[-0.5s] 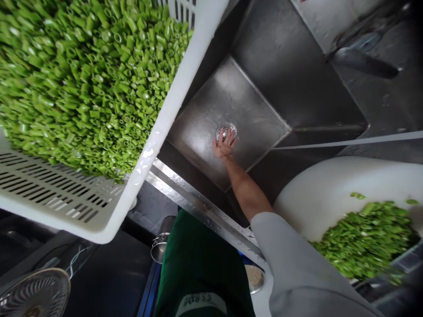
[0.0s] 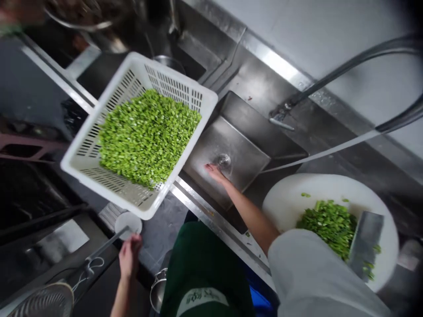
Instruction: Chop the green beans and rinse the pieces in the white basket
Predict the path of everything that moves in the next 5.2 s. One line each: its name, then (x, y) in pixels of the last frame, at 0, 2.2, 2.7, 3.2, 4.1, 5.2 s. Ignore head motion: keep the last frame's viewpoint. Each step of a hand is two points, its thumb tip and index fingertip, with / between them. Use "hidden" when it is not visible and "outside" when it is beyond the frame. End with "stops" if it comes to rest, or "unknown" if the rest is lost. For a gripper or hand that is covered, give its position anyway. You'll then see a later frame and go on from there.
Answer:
white plastic basket: (142, 134) hidden (229, 160) (237, 167) stops
cleaver with black handle: (366, 247) (366, 247) (366, 247) (364, 250) (391, 273) (410, 310)
right hand: (205, 165)/(205, 164) (273, 295)/(263, 282) outside (338, 287)/(343, 275) (357, 308)/(362, 300) outside

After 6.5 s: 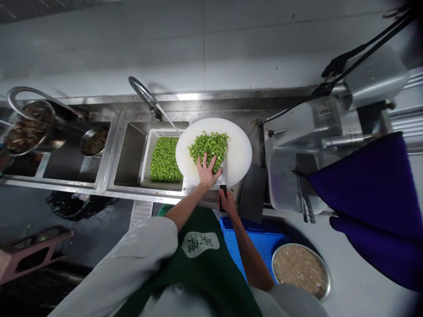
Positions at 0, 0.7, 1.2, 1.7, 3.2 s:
cleaver with black handle: (222, 172) (177, 170) (233, 150) (216, 143) (188, 155)
pile of chopped green beans: (209, 150) (194, 143) (203, 141) (209, 140) hidden
left hand: (221, 168)/(215, 157) (165, 159)/(158, 155) (183, 144)/(177, 137) (207, 142)/(205, 131) (171, 147)/(178, 143)
right hand: (218, 189)/(220, 196) (186, 185)/(188, 189) (236, 176)/(241, 180) (215, 166)/(218, 168) (188, 181)/(192, 188)

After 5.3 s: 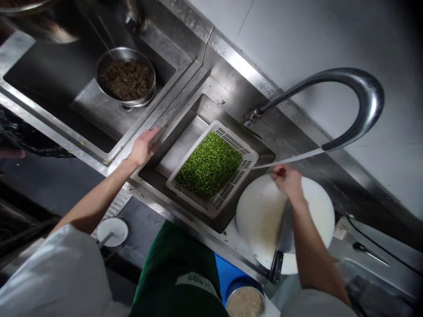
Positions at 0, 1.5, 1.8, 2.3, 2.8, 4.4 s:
right hand: (264, 176)/(263, 173) (228, 157)/(233, 159) (221, 167)/(223, 166) (200, 189)/(206, 184) (220, 168)/(223, 167) (210, 171)/(211, 171)

